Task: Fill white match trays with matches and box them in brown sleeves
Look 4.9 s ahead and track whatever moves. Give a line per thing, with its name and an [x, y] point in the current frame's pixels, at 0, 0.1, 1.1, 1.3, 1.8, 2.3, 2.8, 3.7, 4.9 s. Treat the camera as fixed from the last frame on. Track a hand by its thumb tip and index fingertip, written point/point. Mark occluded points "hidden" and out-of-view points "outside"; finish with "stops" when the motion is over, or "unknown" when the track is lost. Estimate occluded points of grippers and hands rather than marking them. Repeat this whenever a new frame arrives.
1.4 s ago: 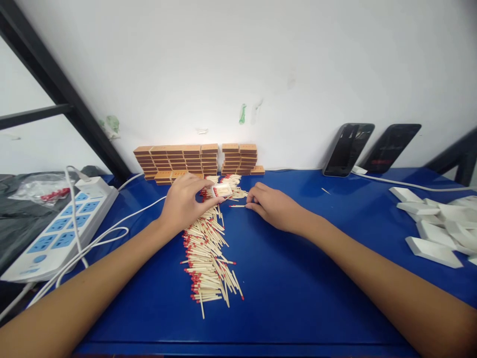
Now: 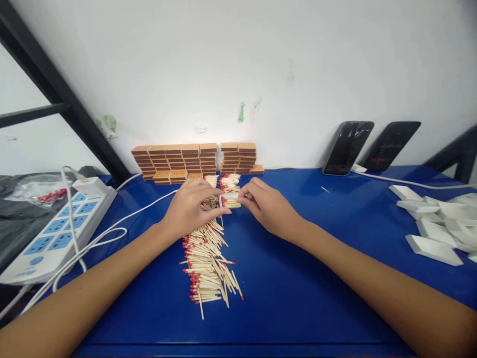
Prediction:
white match tray: [230, 200] [232, 201] [217, 184] [216, 184] [217, 185] [219, 186] [224, 194] [224, 196] [235, 209]
red-tipped match: hidden hidden hidden hidden hidden [247, 205] [247, 208] [239, 222] [235, 202]
left hand: [231, 214]/[225, 195] [233, 216]/[226, 196] [219, 193]/[209, 182] [218, 194]/[209, 182] [220, 194]/[210, 182] [220, 196]/[211, 182] [225, 205]/[217, 190] [226, 207]/[218, 191] [235, 224]/[231, 204]
right hand: [242, 199]/[241, 202] [240, 203]/[239, 205] [232, 204]/[228, 203] [235, 205]/[236, 204] [245, 199]/[246, 201] [252, 207]/[256, 210] [250, 206]/[256, 214] [245, 221]/[249, 225] [245, 203]/[246, 204]

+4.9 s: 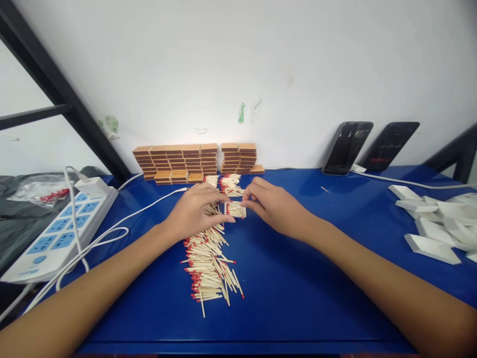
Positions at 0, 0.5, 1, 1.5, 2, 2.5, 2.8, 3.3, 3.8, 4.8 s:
white match tray: [236, 209] [236, 209] [235, 210] [235, 207] [234, 207] [233, 206] [234, 208] [236, 210] [226, 195] [225, 194]
left hand: [236, 223]/[232, 204] [235, 222]/[231, 204] [237, 223]/[232, 205] [234, 220]/[229, 202] [234, 218]/[228, 203] [233, 219]/[227, 202] [234, 221]/[230, 204] [237, 220]/[232, 204] [226, 205]/[218, 191] [225, 205]/[218, 190]
right hand: [245, 202]/[246, 204] [244, 207]/[243, 208] [245, 208]/[242, 209] [249, 218]/[237, 211] [243, 212]/[240, 210] [247, 210]/[240, 209] [249, 205]/[243, 207] [241, 208]/[234, 207] [245, 210]/[242, 210] [248, 203]/[251, 207]

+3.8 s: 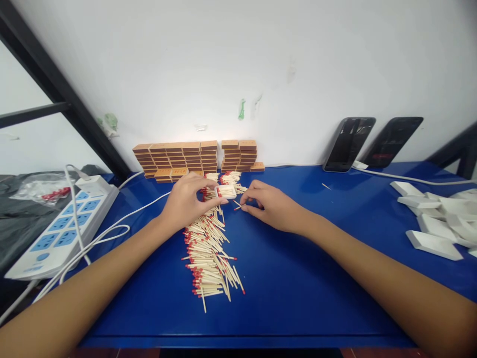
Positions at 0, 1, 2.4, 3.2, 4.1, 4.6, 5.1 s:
white match tray: [227, 192] [225, 191] [223, 187] [222, 186] [226, 193] [234, 201] [230, 195]
red-tipped match: hidden hidden [243, 195] [249, 211] [243, 196] [235, 195] hidden
left hand: [226, 202]/[218, 188] [226, 202]/[218, 188] [224, 197]/[214, 185] [224, 196]/[214, 184] [227, 204]/[219, 188] [236, 216]/[231, 196] [231, 207]/[223, 191]
right hand: [246, 207]/[242, 207] [249, 200]/[251, 204] [253, 192]/[254, 194] [255, 203]/[256, 208] [250, 194]/[252, 197] [243, 202]/[242, 202] [248, 194]/[246, 196]

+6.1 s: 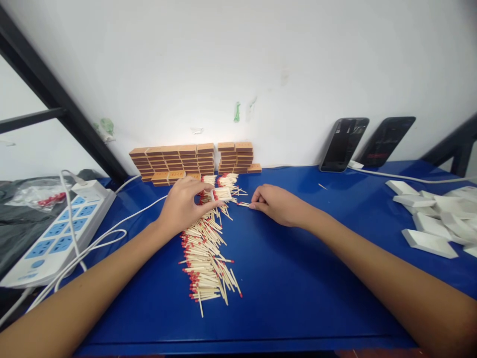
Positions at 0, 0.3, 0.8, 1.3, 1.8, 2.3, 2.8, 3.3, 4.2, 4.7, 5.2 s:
white match tray: [222, 194] [222, 194] [222, 194] [223, 195] [227, 200] [231, 204] [232, 205] [231, 201] [222, 191] [229, 202] [229, 202]
red-tipped match: [245, 204] [247, 203] [245, 202] [246, 200] [238, 193] [233, 196] hidden hidden hidden hidden hidden
red-tipped match: hidden hidden [243, 206] [243, 206] [243, 206] hidden hidden hidden [232, 209] [231, 199] hidden
left hand: [224, 205]/[215, 191] [224, 206]/[215, 191] [224, 206]/[215, 191] [224, 206]/[214, 190] [228, 212]/[221, 196] [232, 218]/[226, 198] [232, 219]/[228, 200] [230, 214]/[224, 195] [222, 202]/[214, 188] [230, 214]/[224, 197] [229, 214]/[223, 196]
right hand: [252, 203]/[257, 210] [258, 203]/[259, 209] [255, 201]/[256, 205] [257, 199]/[257, 203] [248, 192]/[248, 196] [243, 198]/[243, 200] [241, 200]/[241, 202] [242, 197]/[239, 199] [242, 207]/[244, 211] [240, 199]/[240, 202] [240, 200]/[240, 202]

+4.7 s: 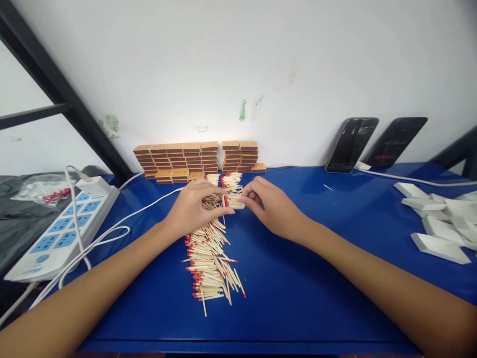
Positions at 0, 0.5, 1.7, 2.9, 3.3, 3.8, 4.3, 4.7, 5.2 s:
white match tray: [234, 201] [233, 201] [224, 186] [234, 200] [231, 198] [224, 190] stops
red-tipped match: hidden hidden hidden [248, 213] [248, 213] [248, 213] [248, 213] [239, 220] [240, 220]
left hand: [235, 214]/[228, 197] [233, 213]/[227, 196] [224, 196]/[215, 186] [235, 213]/[228, 195] [232, 209]/[225, 193] [226, 198]/[216, 188] stops
right hand: [245, 198]/[244, 201] [245, 200]/[245, 202] [231, 209]/[234, 211] [244, 198]/[244, 200] [247, 195]/[247, 198] [235, 205]/[239, 206] [250, 207]/[253, 209] [246, 217]/[250, 218] [236, 205]/[237, 208]

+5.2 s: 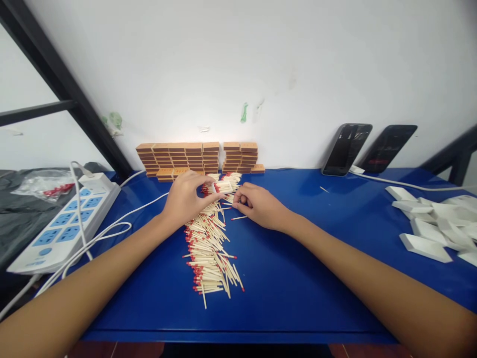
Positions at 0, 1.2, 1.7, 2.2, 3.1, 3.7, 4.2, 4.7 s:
white match tray: [223, 187] [228, 195] [234, 202] [237, 204] [234, 202] [236, 205] [232, 199] [227, 192]
red-tipped match: [238, 218] [238, 197] hidden hidden hidden hidden hidden hidden
left hand: [224, 196]/[215, 184] [229, 205]/[222, 190] [235, 213]/[228, 197] [236, 215]/[231, 198] [234, 214]/[229, 198] [235, 217]/[231, 199] [230, 209]/[226, 194] [227, 201]/[219, 190]
right hand: [235, 204]/[235, 206] [245, 198]/[247, 201] [243, 200]/[243, 202] [242, 201]/[243, 204] [242, 205]/[243, 206] [242, 203]/[244, 203] [259, 178]/[264, 183] [253, 167]/[262, 173]

